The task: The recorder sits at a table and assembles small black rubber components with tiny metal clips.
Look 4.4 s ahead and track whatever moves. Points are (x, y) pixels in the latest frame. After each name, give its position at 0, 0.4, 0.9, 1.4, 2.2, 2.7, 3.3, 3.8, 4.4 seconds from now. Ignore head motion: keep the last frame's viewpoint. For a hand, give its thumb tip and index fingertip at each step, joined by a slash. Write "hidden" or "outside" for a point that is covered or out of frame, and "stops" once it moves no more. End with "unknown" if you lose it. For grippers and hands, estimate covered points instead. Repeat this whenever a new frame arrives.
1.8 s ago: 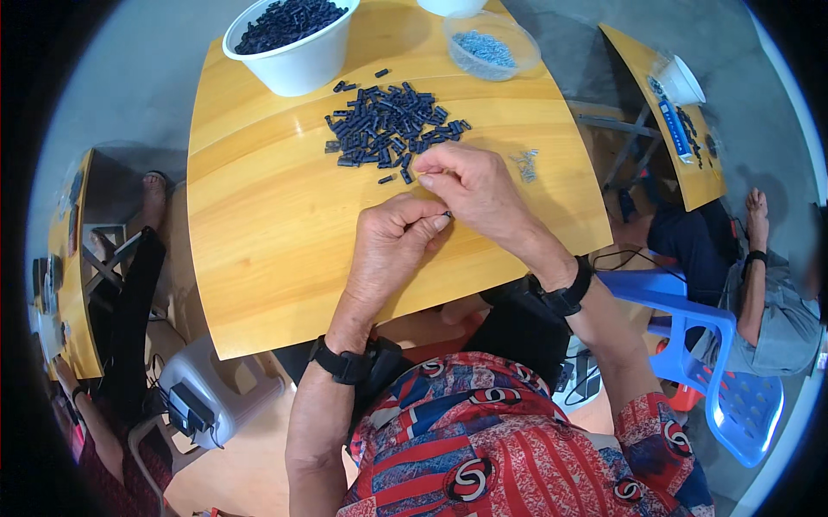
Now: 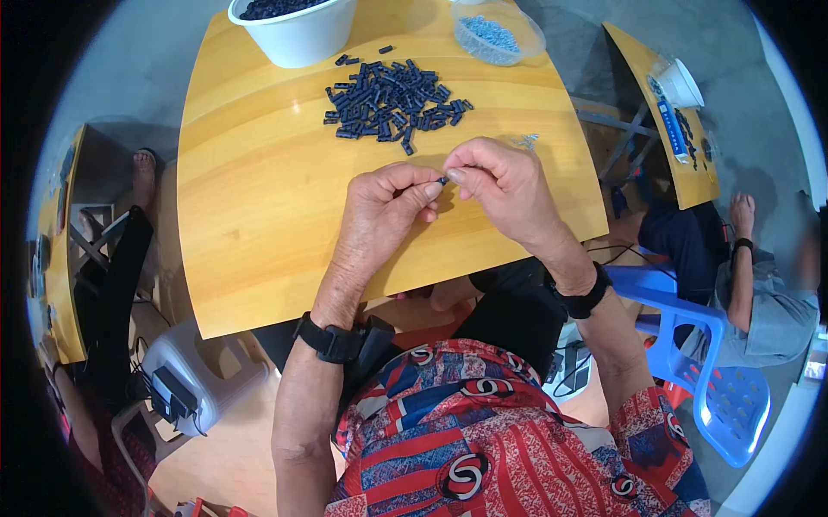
left hand: (433, 188)/(439, 185) (431, 188)/(438, 187) (428, 181)/(432, 181) (426, 182)/(431, 181) (418, 184)/(428, 181) (425, 181)/(434, 183) (431, 190)/(435, 197) (424, 195)/(432, 207) (416, 205)/(425, 220)
right hand: (452, 174)/(453, 176) (441, 179)/(445, 178) (456, 168)/(453, 156) (445, 187)/(444, 177) (429, 202)/(440, 180) (430, 201)/(445, 181) (432, 212)/(453, 198) (432, 210)/(447, 198) (429, 232)/(452, 229)

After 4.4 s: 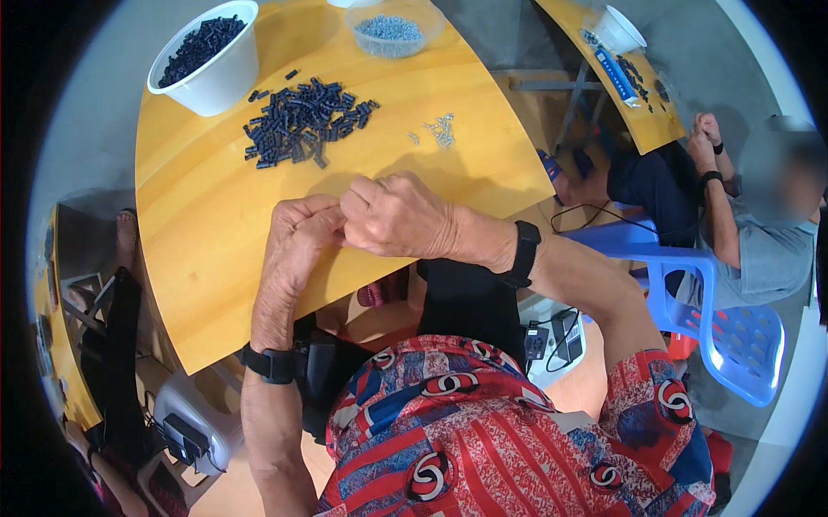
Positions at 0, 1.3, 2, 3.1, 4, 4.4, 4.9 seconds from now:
small black rubber piece: (320, 162) (320, 162) (324, 160) (299, 183) (340, 176) (354, 175) (353, 181)
left hand: (338, 215)/(351, 227) (344, 206)/(350, 205) (347, 200)/(350, 206) (302, 187)/(292, 186) (338, 192)/(340, 186) (348, 183)/(350, 176) (348, 189)/(352, 182)
right hand: (358, 238)/(377, 230) (555, 138)/(554, 128) (334, 145)/(328, 145) (363, 147)/(367, 141) (432, 124)/(434, 123) (426, 127)/(429, 125) (374, 164)/(365, 164)

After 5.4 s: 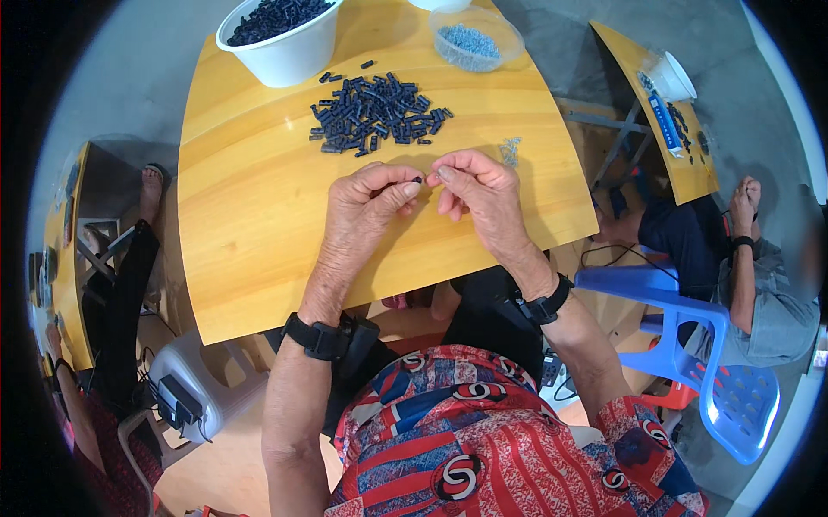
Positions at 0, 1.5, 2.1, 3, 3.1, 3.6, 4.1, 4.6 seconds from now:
right hand: (441, 174)/(433, 171) (447, 171)/(436, 170) (434, 181)/(427, 156) (430, 179)/(425, 165) (432, 180)/(428, 166) (436, 186)/(432, 181) (428, 191)/(426, 189) (431, 150)/(435, 141)

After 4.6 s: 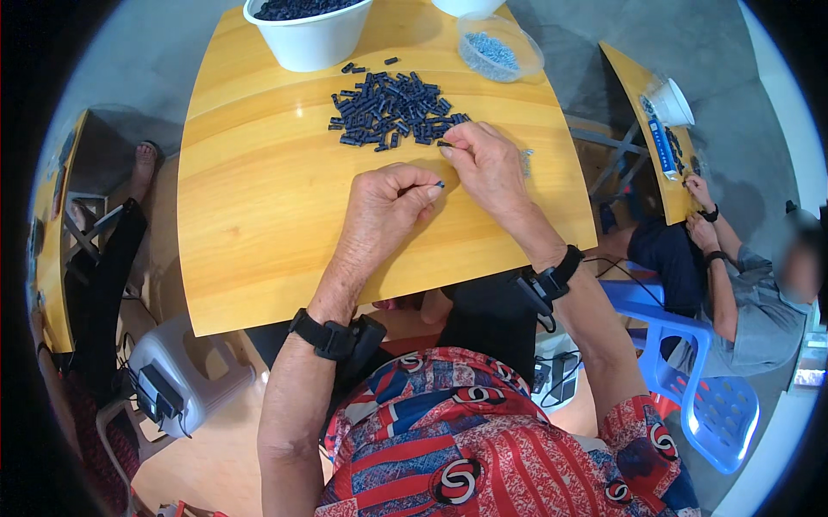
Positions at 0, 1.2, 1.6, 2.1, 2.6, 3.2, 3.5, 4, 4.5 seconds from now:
small black rubber piece: (444, 143) hidden (448, 178) (445, 177) stops
right hand: (450, 152)/(454, 144) (460, 174)/(457, 167) (455, 172)/(448, 168) (451, 170)/(446, 169) (444, 174)/(446, 175) (440, 179)/(440, 186) (454, 173)/(443, 178) (448, 179)/(439, 172) (447, 179)/(439, 177)

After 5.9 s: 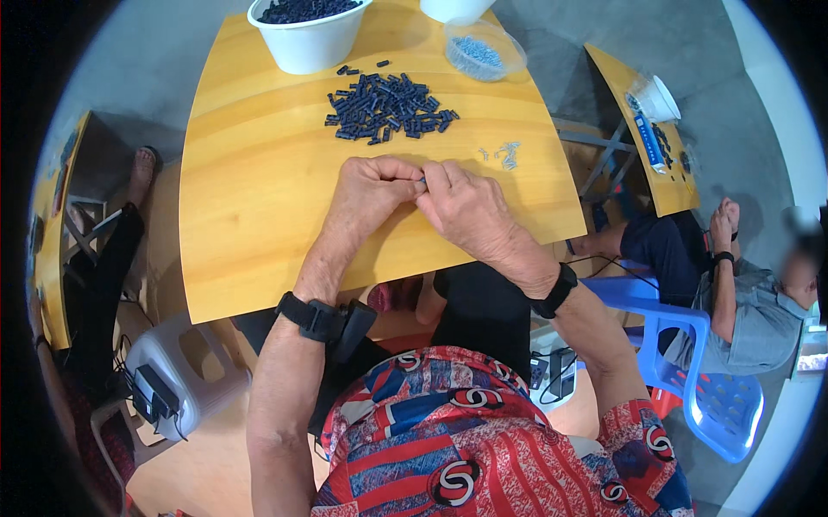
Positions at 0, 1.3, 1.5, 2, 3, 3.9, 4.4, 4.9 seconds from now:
small black rubber piece: (422, 180) (440, 174) hidden hidden hidden hidden hidden hidden
small black rubber piece: hidden hidden hidden hidden hidden hidden (410, 140) (431, 182)
left hand: (418, 186)/(421, 183) (435, 180)/(439, 189) (433, 184)/(442, 191) (417, 191)/(430, 190) (426, 196)/(428, 194) (428, 188)/(433, 186) (425, 183)/(430, 179) (421, 177)/(422, 167)
right hand: (421, 197)/(434, 185) (448, 191)/(460, 185) (441, 198)/(454, 190) (432, 206)/(443, 199) (605, 184)/(609, 166) (448, 142)/(439, 135) (421, 143)/(423, 140) (437, 191)/(442, 184)

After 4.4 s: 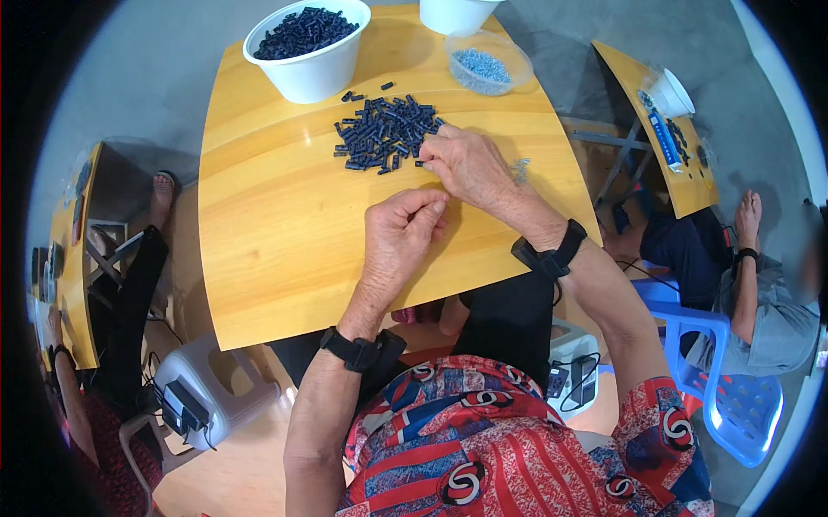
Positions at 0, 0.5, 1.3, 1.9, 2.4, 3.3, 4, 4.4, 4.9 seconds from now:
small black rubber piece: (420, 163) (443, 205) (440, 207) (445, 204) (465, 215) (464, 217) (460, 208) (446, 189) (452, 190)
left hand: (437, 207)/(442, 202) (433, 201)/(433, 190) (435, 213)/(437, 202) (439, 208)/(443, 198) (456, 209)/(461, 201) (456, 223)/(458, 217) (453, 214)/(456, 211) (440, 197)/(441, 193) (446, 199)/(448, 198)
right hand: (431, 165)/(433, 161) (450, 214)/(454, 207) (470, 210)/(470, 205) (473, 220)/(480, 203) (463, 226)/(473, 204) (473, 218)/(476, 211) (477, 215)/(476, 204) (505, 175)/(508, 171) (502, 163)/(504, 163)

